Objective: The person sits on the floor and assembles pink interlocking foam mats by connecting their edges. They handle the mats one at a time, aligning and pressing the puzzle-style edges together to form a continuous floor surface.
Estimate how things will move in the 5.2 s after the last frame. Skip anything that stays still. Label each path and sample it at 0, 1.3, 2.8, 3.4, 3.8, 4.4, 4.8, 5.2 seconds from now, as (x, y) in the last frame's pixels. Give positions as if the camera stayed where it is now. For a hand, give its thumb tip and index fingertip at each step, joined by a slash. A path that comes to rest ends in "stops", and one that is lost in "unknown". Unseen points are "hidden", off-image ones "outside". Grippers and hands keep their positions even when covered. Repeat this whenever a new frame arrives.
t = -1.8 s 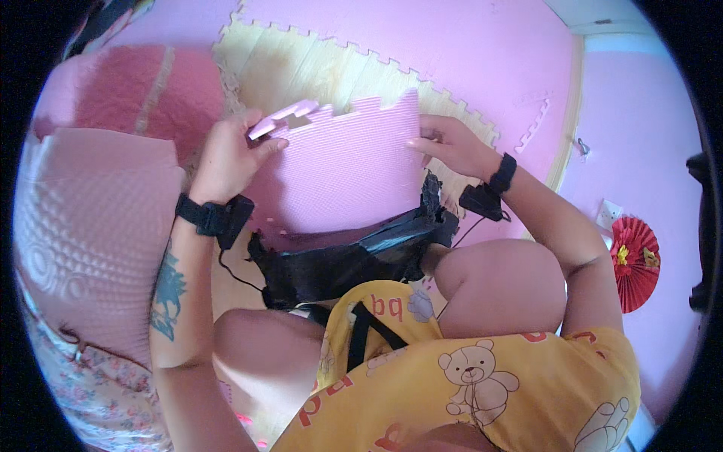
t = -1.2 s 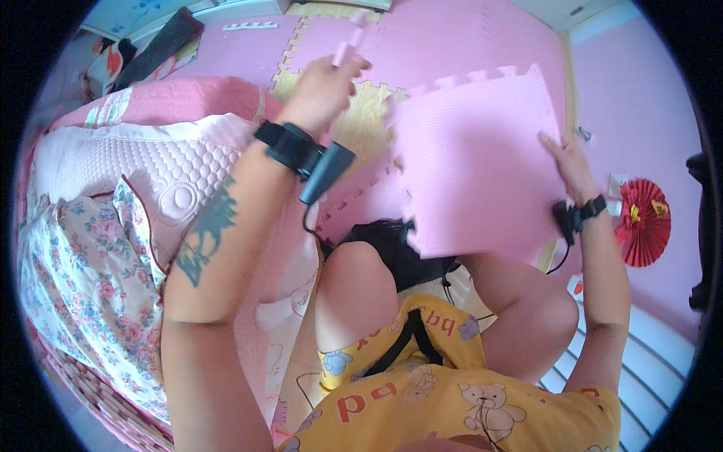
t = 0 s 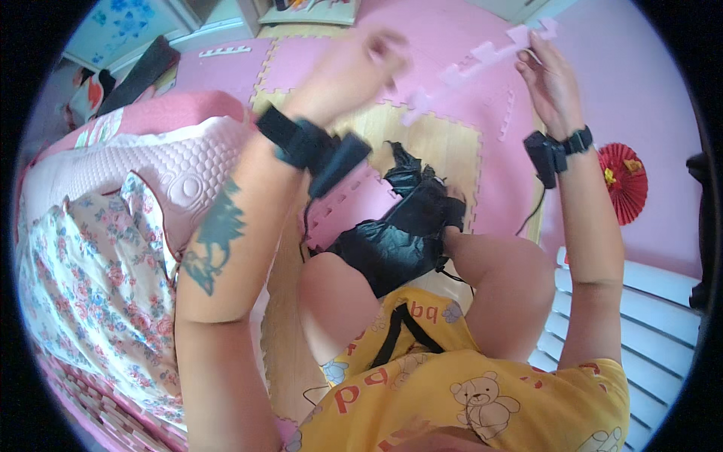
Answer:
pink foam edge strip: (480, 62) (297, 68) (268, 60) (267, 63) (276, 50) stops
left hand: (405, 60)/(406, 47) (125, 145)/(122, 133) (261, 75)/(256, 76) (262, 72)/(258, 73) (278, 62)/(270, 51) (283, 64)/(270, 55) (290, 63)/(271, 52) (285, 59)/(266, 55)
right hand: (535, 38)/(529, 43) (319, 75)/(311, 73) unknown

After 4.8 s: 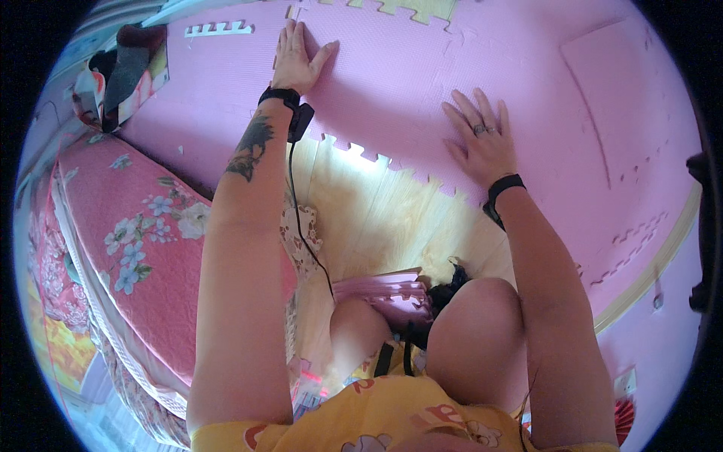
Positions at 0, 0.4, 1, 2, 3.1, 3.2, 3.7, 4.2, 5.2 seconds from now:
pink foam edge strip: (299, 16) (297, 21) (283, 65) stops
pink foam edge strip: (636, 228) (636, 228) (636, 228) (636, 228) (636, 228) (643, 220) (603, 200) (421, 112) (280, 53)
left hand: (333, 46)/(297, 19) (321, 43)/(288, 25) (327, 90)/(278, 78) (381, 110)/(315, 69) (398, 133)/(384, 87) (396, 134)/(383, 86) (423, 147)/(399, 90) (419, 141)/(399, 92) (280, 75)/(265, 77)
right hand: (449, 140)/(446, 105) (449, 140)/(447, 104) (453, 136)/(449, 102) (451, 133)/(442, 104) (559, 186)/(567, 178) (619, 211)/(632, 217) (600, 197)/(607, 194) (444, 126)/(451, 113) (476, 126)/(483, 95)

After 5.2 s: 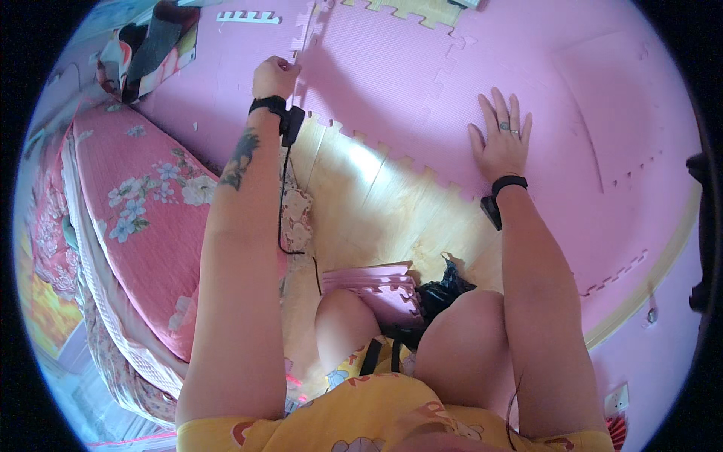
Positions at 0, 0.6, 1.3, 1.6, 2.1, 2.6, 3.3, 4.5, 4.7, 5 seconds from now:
pink foam edge strip: (303, 45) (301, 44) (302, 36) (303, 38) (300, 35) (303, 36) (307, 33) (286, 42) (271, 57) (313, 121)
left hand: (300, 66)/(286, 67) (297, 61)/(286, 61) (296, 47)/(293, 42) (294, 48)/(291, 43) (302, 49)/(293, 49) (297, 48)/(293, 44) (302, 48)/(305, 37) (284, 50)/(284, 35) (273, 73)/(271, 58) (312, 134)/(307, 115)

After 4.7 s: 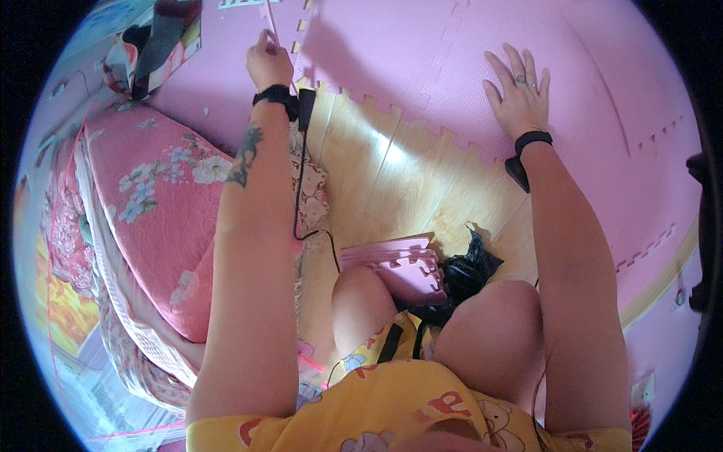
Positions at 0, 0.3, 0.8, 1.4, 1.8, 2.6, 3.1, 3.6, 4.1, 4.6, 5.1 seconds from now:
pink foam edge strip: (273, 32) (321, 87) (365, 144) (317, 124) (295, 82) (283, 59) (283, 56) (276, 57) (273, 60) (273, 49) (273, 49)
left hand: (278, 49)/(274, 35) (322, 105)/(315, 87) (367, 157)/(361, 139) (323, 139)/(311, 120) (301, 97)/(293, 80) (298, 67)/(290, 51) (300, 66)/(289, 50) (291, 64)/(282, 48) (291, 66)/(276, 51) (287, 62)/(276, 44) (284, 61)/(274, 44)
right hand: (489, 81)/(489, 55) (491, 78)/(488, 52) (446, 81)/(414, 72) (445, 80)/(418, 73) (454, 85)/(426, 75) (442, 107)/(430, 85) stops

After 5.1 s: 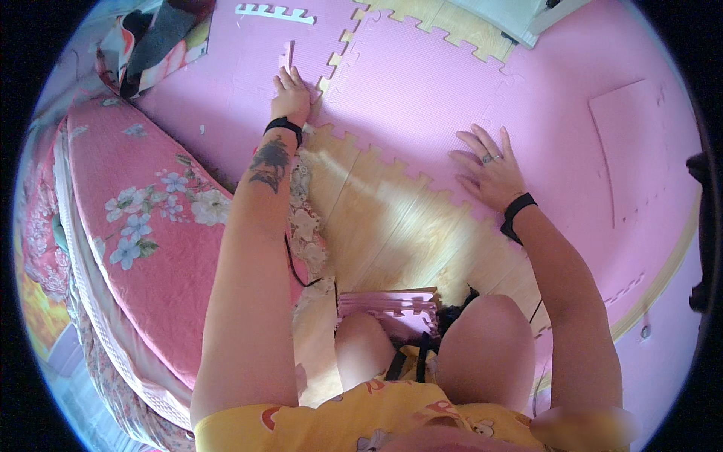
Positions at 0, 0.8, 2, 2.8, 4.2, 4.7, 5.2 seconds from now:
pink foam edge strip: (288, 73) (285, 93) (346, 35) (352, 37) (353, 49) (353, 49) (360, 43)
left hand: (298, 89)/(290, 68) (285, 86)/(282, 65) (340, 58)/(351, 29) (345, 54)/(351, 36) (358, 60)/(348, 35) (353, 58)/(344, 44) (362, 51)/(354, 42)
right hand: (461, 177)/(455, 154) (457, 177)/(451, 153) (459, 178)/(452, 155) (462, 179)/(455, 156) (368, 49)/(364, 29) (374, 46)/(369, 28) (374, 45)/(372, 26)

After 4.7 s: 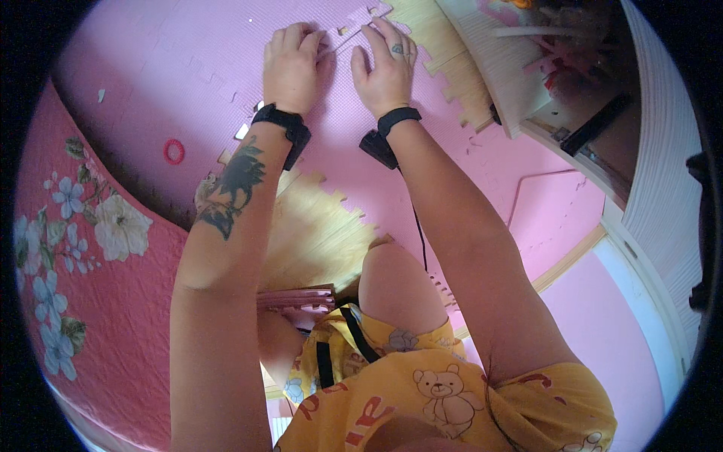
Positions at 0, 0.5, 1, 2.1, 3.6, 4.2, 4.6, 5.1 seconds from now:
pink foam edge strip: (331, 43) (342, 38) (346, 36) (337, 45) (286, 71) (277, 82) (315, 53) (278, 84)
left hand: (326, 53)/(323, 32) (339, 50)/(336, 33) (334, 62)/(345, 38) (321, 63)/(343, 35) (344, 76)/(347, 38) (331, 93)/(327, 52) (320, 100)/(315, 57) (329, 93)/(320, 51)
right hand: (356, 50)/(364, 28) (356, 48)/(367, 25) (358, 46)/(367, 24) (360, 67)/(357, 41) (368, 53)/(362, 30) (368, 50)/(375, 20) (351, 68)/(339, 41) (350, 70)/(335, 45)

